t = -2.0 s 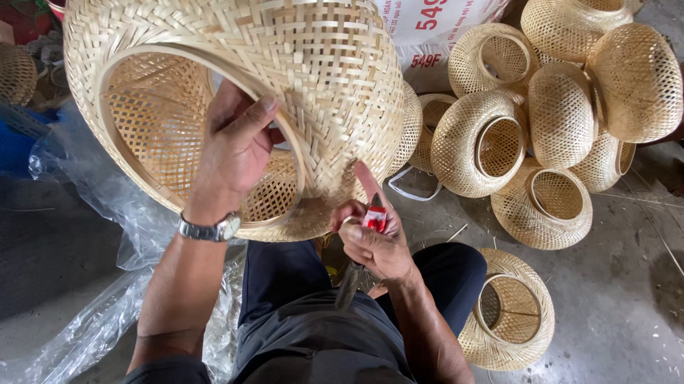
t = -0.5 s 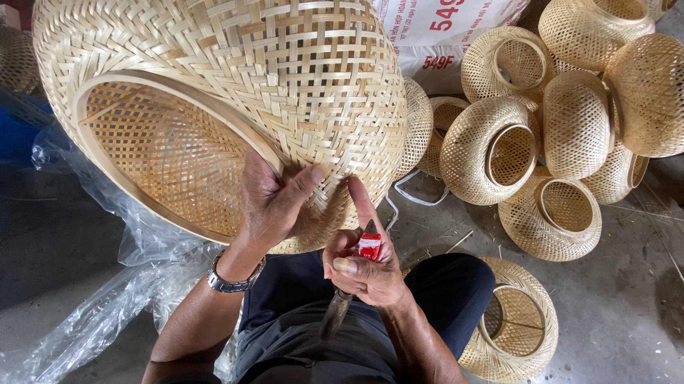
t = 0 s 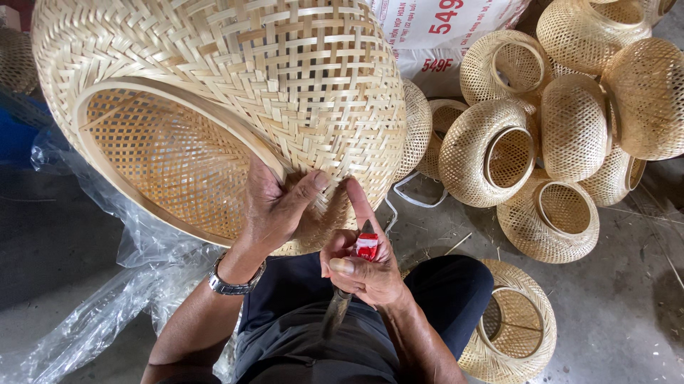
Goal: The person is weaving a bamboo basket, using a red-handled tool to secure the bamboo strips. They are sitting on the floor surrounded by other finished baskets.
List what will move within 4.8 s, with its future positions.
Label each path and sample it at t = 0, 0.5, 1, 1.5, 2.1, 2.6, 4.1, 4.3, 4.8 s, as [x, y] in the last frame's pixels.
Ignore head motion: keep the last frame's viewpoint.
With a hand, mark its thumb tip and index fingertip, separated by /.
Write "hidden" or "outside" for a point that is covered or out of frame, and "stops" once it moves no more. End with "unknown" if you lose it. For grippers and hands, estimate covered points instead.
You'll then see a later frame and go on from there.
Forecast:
large woven bamboo basket: [221, 113] [241, 120] [257, 120] [258, 120] [248, 122] [257, 122] [308, 102] [310, 104] [311, 115]
red-handled pointed knife tool: [366, 247] [417, 189] [384, 181] [378, 184] [433, 168] [452, 111] [462, 178] [463, 182] [406, 264]
left hand: [322, 176]/[295, 134] [314, 164]/[290, 101] [323, 168]/[311, 118] [319, 168]/[312, 117] [307, 177]/[296, 122] [317, 184]/[313, 154] outside outside/[274, 3] [240, 1]/outside
right hand: [339, 265]/[352, 184] [374, 198]/[379, 160] [357, 210]/[345, 173] [354, 209]/[347, 175] [384, 191]/[385, 138] [412, 126]/[427, 62] [436, 173]/[444, 133] [440, 175]/[447, 146] [407, 243]/[394, 243]

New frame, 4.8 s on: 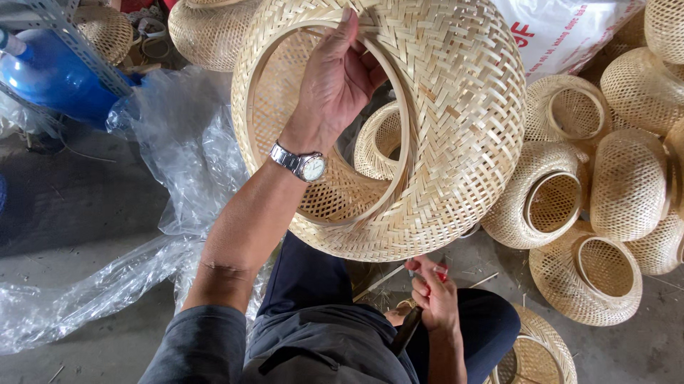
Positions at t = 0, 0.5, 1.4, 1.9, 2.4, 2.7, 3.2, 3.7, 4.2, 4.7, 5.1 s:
large woven bamboo basket: [378, 119] [377, 122] [361, 115] [339, 109] [334, 102] [332, 103] [320, 100] [320, 100] [320, 101] [322, 101] [325, 107]
red-handled pointed knife tool: [432, 283] [497, 224] [492, 230] [475, 261] [448, 281] [454, 273] [444, 225] [436, 215] [436, 215] [431, 217] [440, 222]
left hand: [343, 14]/[371, 17] [333, 20]/[361, 25] [411, 184]/[392, 96] [406, 187]/[401, 156] [395, 163]/[389, 128] [400, 180]/[384, 121] [403, 187]/[391, 146] [404, 193]/[395, 153] [404, 195]/[396, 154] [405, 195]/[397, 156] [407, 198]/[403, 160]
right hand: [437, 262]/[424, 259] [477, 217]/[502, 176] [463, 222]/[501, 187] [446, 236]/[458, 210] [454, 263]/[434, 251] [467, 256]/[441, 237] [427, 228]/[452, 184] [417, 218]/[435, 171] [415, 219]/[429, 176] [415, 223]/[428, 177] [421, 231]/[428, 192]

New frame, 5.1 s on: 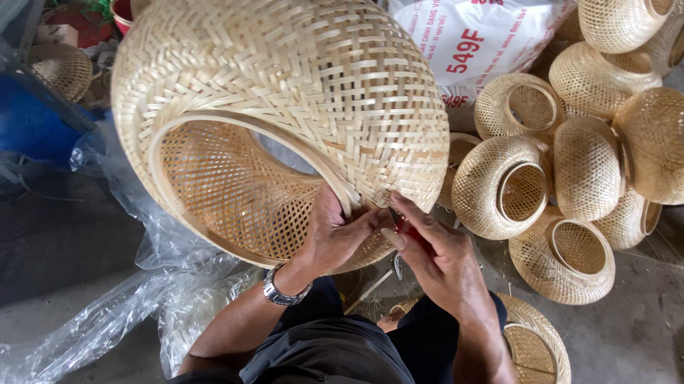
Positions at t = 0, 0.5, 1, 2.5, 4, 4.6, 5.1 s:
large woven bamboo basket: [280, 130] [266, 127] [268, 126] [267, 125] [261, 127] [261, 127] [271, 128]
red-handled pointed knife tool: [410, 231] [401, 244] [402, 219] [455, 213] [390, 219] [418, 225] [428, 220]
left hand: [376, 210]/[366, 174] [372, 197]/[354, 162] [375, 203]/[363, 167] [363, 197]/[347, 167] [357, 198]/[349, 172] [356, 204]/[347, 184] [345, 205]/[333, 181]
right hand: [393, 242]/[395, 202] [390, 249]/[384, 214] [385, 227]/[395, 180] [444, 203]/[436, 196] [375, 223]/[381, 173] [406, 226]/[392, 204] [431, 221]/[418, 233]

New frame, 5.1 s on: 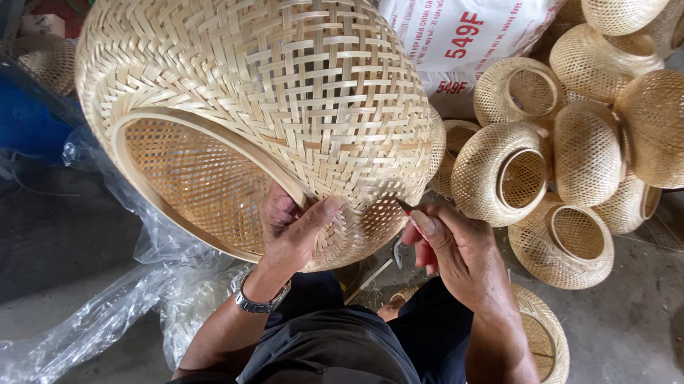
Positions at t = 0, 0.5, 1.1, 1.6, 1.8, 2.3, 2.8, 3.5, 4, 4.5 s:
large woven bamboo basket: [254, 124] [251, 123] [241, 123] [239, 127] [239, 127] [236, 126] [232, 127] [229, 128] [230, 126] [224, 126]
red-handled pointed knife tool: [419, 220] [398, 231] [403, 245] [399, 234] [399, 232] [398, 233] [399, 242] [367, 260] [373, 238] [378, 216]
left hand: [332, 204]/[320, 179] [330, 217]/[322, 196] [345, 217]/[335, 196] [348, 220]/[332, 205] [347, 219]/[334, 201] [348, 217]/[336, 196] [343, 222]/[339, 205] [343, 218]/[339, 210] [342, 214]/[334, 196] [345, 205]/[336, 189]
right hand: [421, 221]/[408, 233] [401, 238]/[391, 235] [365, 231]/[372, 207] [358, 226]/[370, 203] [356, 226]/[370, 203] [355, 223]/[368, 201] [355, 231]/[367, 215] [336, 251]/[353, 208] [390, 243]/[393, 200] [377, 231]/[385, 197]

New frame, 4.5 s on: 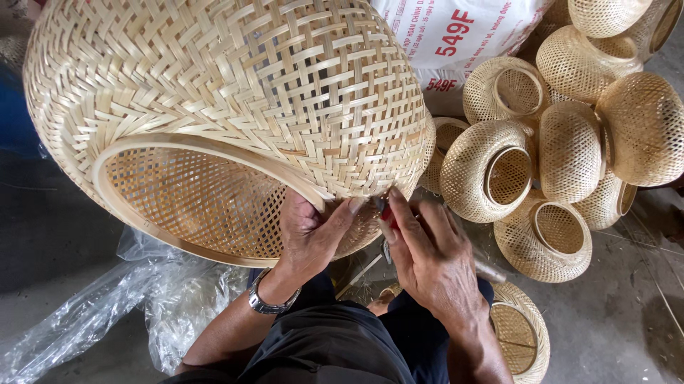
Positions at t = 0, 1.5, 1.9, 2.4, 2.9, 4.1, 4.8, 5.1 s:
large woven bamboo basket: [229, 122] [236, 122] [240, 123] [248, 121] [252, 119] [248, 117] [243, 116] [240, 115]
red-handled pointed knife tool: [387, 214] hidden [488, 188] [444, 182] [446, 196] [410, 232] [397, 221] [387, 226]
left hand: [353, 203]/[344, 187] [349, 204]/[340, 188] [323, 204]/[315, 165] [334, 180]/[319, 174] [343, 172]/[320, 134] [345, 191]/[319, 132] [347, 187]/[312, 131] [341, 183]/[309, 132]
right hand: [385, 229]/[394, 195] [458, 187]/[473, 157] [469, 172]/[468, 173] [427, 173]/[421, 155] [426, 175]/[436, 152] [397, 220]/[404, 193] [387, 226]/[400, 190] [373, 231]/[384, 203]

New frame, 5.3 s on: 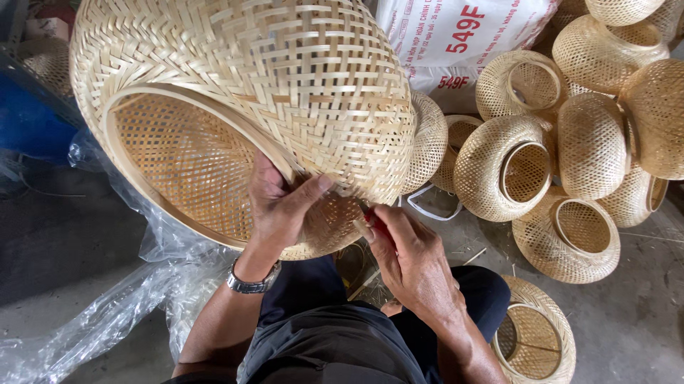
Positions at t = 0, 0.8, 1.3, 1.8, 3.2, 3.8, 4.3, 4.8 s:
large woven bamboo basket: [243, 117] [241, 117] [236, 116] [247, 117] [258, 105] [254, 115] [255, 116] [261, 116]
red-handled pointed knife tool: [373, 220] [376, 205] [402, 217] [432, 189] [407, 215] [386, 225] [384, 229] [393, 239]
left hand: [327, 178]/[301, 134] [322, 187]/[290, 129] [295, 176]/[276, 118] [335, 184]/[316, 144] [310, 123]/[293, 75] [328, 162]/[313, 113] [328, 166]/[312, 119] [327, 162]/[324, 120]
right hand: [365, 230]/[373, 210] [366, 214]/[368, 202] [396, 218]/[389, 212] [388, 183]/[427, 143] [372, 199]/[396, 158] [360, 214]/[383, 170] [363, 218]/[382, 178] [375, 223]/[391, 188]

